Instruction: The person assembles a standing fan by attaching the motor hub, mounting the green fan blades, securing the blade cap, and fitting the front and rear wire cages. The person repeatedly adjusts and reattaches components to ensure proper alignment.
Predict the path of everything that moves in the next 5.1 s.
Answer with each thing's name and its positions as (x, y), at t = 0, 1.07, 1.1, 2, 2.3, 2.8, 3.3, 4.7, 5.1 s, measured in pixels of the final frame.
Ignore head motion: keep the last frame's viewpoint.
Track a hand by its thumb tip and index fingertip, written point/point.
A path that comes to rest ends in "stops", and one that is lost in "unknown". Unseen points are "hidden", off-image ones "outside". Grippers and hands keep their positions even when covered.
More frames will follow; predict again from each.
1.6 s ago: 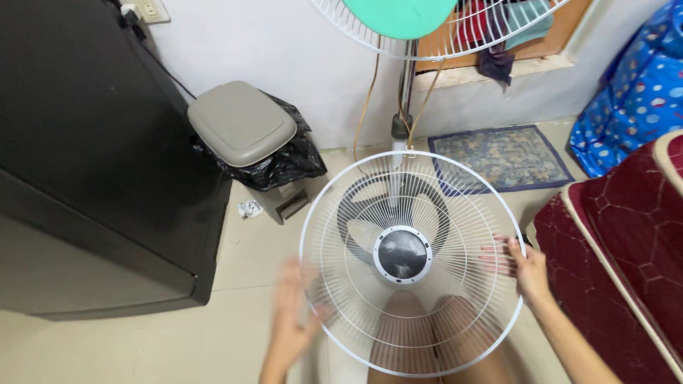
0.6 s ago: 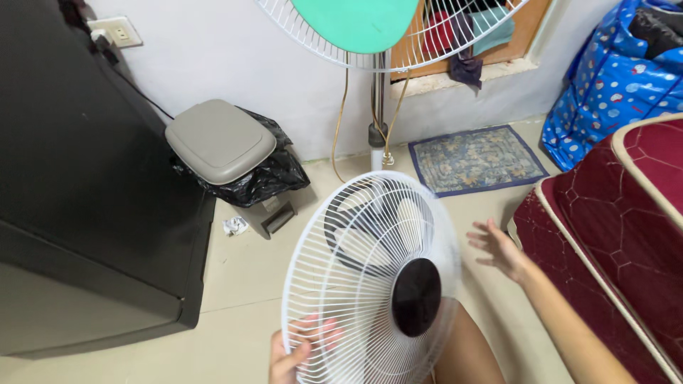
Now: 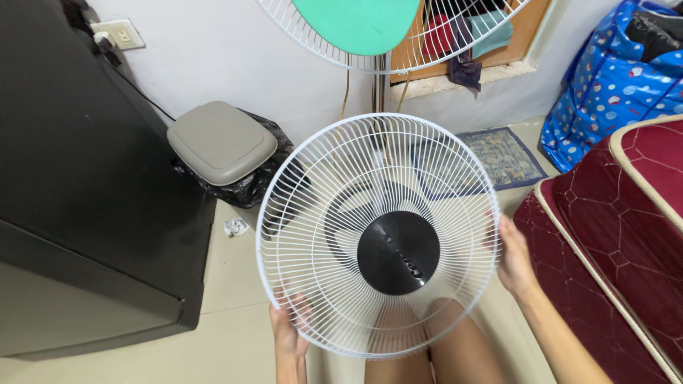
white wire front fan cage with black hub: (386, 243) (391, 230) (391, 235) (407, 170) (394, 90) outside outside outside outside
left hand: (284, 311)/(286, 285) (341, 199)/(319, 174) (353, 198)/(332, 171) (321, 229)/(254, 181) (294, 143)/(202, 89) outside outside outside outside
right hand: (502, 221)/(486, 213) (515, 210)/(520, 174) (512, 213)/(524, 168) (536, 181)/(540, 151) (557, 90)/(557, 51) outside outside outside outside

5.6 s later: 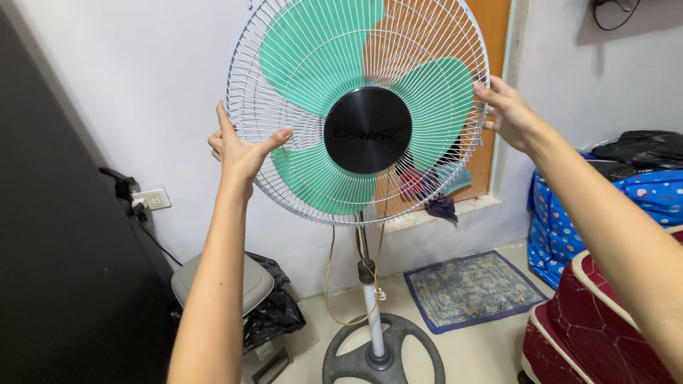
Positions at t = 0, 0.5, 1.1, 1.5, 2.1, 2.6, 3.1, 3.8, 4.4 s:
left hand: (293, 135)/(215, 104) (293, 134)/(215, 103) (288, 130)/(228, 103) (288, 132)/(235, 95) (290, 130)/(238, 97) (288, 130)/(234, 99) (285, 131)/(232, 100) (206, 163)/(236, 149) (200, 135)/(235, 111)
right hand: (476, 85)/(468, 80) (460, 110)/(477, 77) (476, 104)/(472, 81) (510, 77)/(459, 102) (509, 72)/(468, 77) (511, 85)/(465, 93) (461, 95)/(473, 51) (457, 93)/(470, 56) (453, 96)/(464, 57)

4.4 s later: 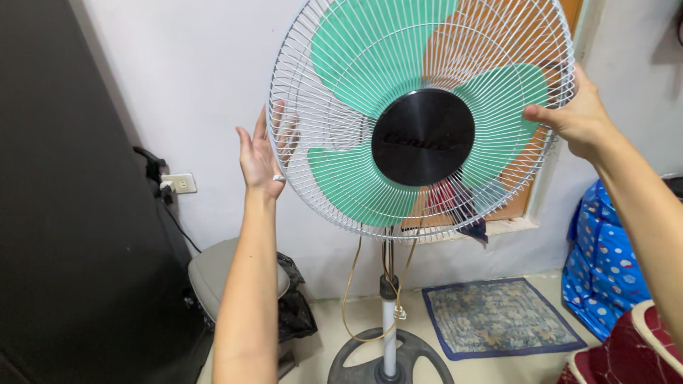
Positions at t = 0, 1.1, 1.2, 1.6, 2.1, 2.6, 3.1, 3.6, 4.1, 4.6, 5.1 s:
white wire front fan cage with black hub: (423, 128) (427, 128) (429, 128) (424, 121) (427, 117) (430, 121) (439, 119) (457, 129) (458, 124) (422, 117) (422, 124)
left hand: (237, 126)/(275, 104) (271, 33)/(273, 17) outside outside outside outside outside outside outside (354, 47)/outside (311, 215)/(274, 183)
right hand: (524, 110)/(539, 67) (532, 112)/(556, 61) (534, 112)/(558, 63) (529, 112)/(558, 66) (531, 108)/(562, 62) (535, 107)/(568, 57) (530, 110)/(565, 60) (527, 114)/(563, 63) (530, 111)/(563, 65) (533, 122)/(573, 80) (535, 251)/(561, 218)

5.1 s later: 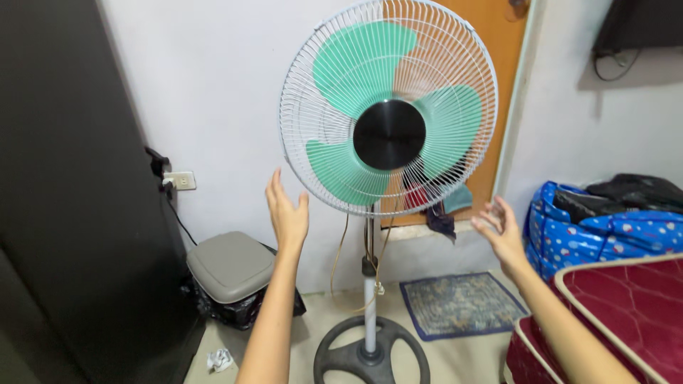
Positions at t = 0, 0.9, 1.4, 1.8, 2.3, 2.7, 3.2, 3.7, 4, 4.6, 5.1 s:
white wire front fan cage with black hub: (388, 125) (388, 125) (388, 125) (384, 123) (386, 120) (388, 118) (395, 121) (393, 130) (397, 134) (378, 124) (370, 114)
standing fan with green blades: (371, 205) (371, 205) (371, 205) (371, 205) (362, 203) (363, 203) (360, 206) (361, 216) (363, 230) (347, 216) (350, 193)
left hand: (304, 196)/(276, 170) (279, 185)/(283, 173) (299, 59)/(299, 39) (296, 16)/(298, 5) outside/(304, 14) (307, 3)/(307, 11) (316, 85)/(293, 33) (313, 238)/(304, 210) (370, 236)/(366, 232) (354, 214)/(353, 212) (306, 194)/(301, 189)
right hand: (476, 224)/(494, 200) (480, 206)/(486, 187) (458, 75)/(497, 17) (443, 59)/(477, 6) (431, 65)/(461, 5) (434, 64)/(457, 3) (452, 84)/(484, 47) (452, 155)/(445, 145) (444, 157)/(439, 149) (432, 145)/(430, 133) (432, 142)/(433, 128)

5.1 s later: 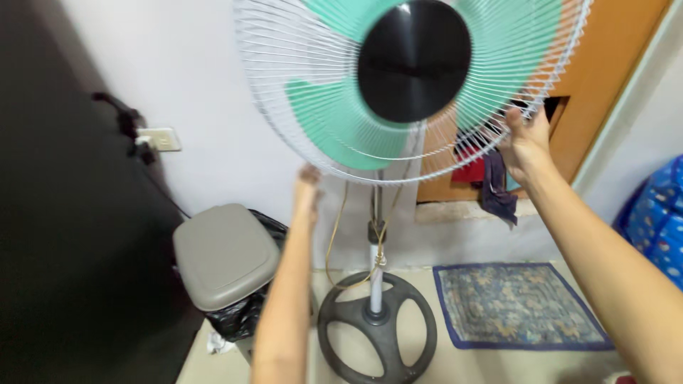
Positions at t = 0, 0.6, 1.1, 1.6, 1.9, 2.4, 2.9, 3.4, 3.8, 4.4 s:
white wire front fan cage with black hub: (414, 59) (412, 82) (405, 47) (411, 10) (411, 8) (410, 24) (403, 13) (420, 19) (411, 57) (414, 47)
standing fan with green blades: (379, 171) (370, 201) (366, 175) (373, 143) (365, 140) (363, 149) (378, 148) (379, 150) (374, 173) (374, 165)
left hand: (315, 172)/(312, 164) (241, 56)/(233, 14) outside outside outside outside outside outside (267, 34)/(256, 22) outside
right hand: (517, 112)/(521, 84) (529, 146)/(531, 124) (588, 40)/(559, 30) outside outside outside outside (576, 13)/outside (542, 87)/(552, 68) outside

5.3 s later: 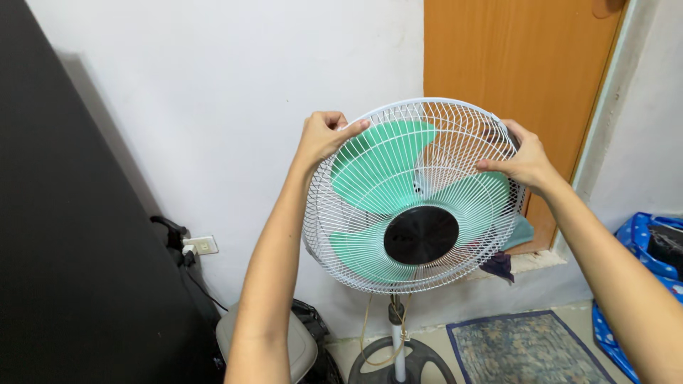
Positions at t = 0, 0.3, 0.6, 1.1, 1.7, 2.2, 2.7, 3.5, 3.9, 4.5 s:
white wire front fan cage with black hub: (419, 214) (420, 213) (419, 214) (419, 213) (409, 213) (411, 218) (409, 218) (407, 220) (406, 219) (410, 214)
left hand: (367, 125)/(343, 138) (368, 124)/(343, 137) (368, 124)/(335, 133) (331, 100)/(319, 126) (499, 94)/(498, 91) (509, 139)/(482, 125) (512, 155)/(485, 138) (518, 104)/(503, 88) (351, 143)/(329, 130) (338, 164)/(311, 152)
right hand: (478, 169)/(487, 128) (478, 169)/(487, 129) (477, 170)/(487, 129) (477, 166)/(488, 126) (484, 194)/(512, 145) (483, 199)/(505, 157) (482, 200)/(503, 160) (483, 200)/(505, 161) (514, 184)/(512, 161) (508, 222)/(508, 237)

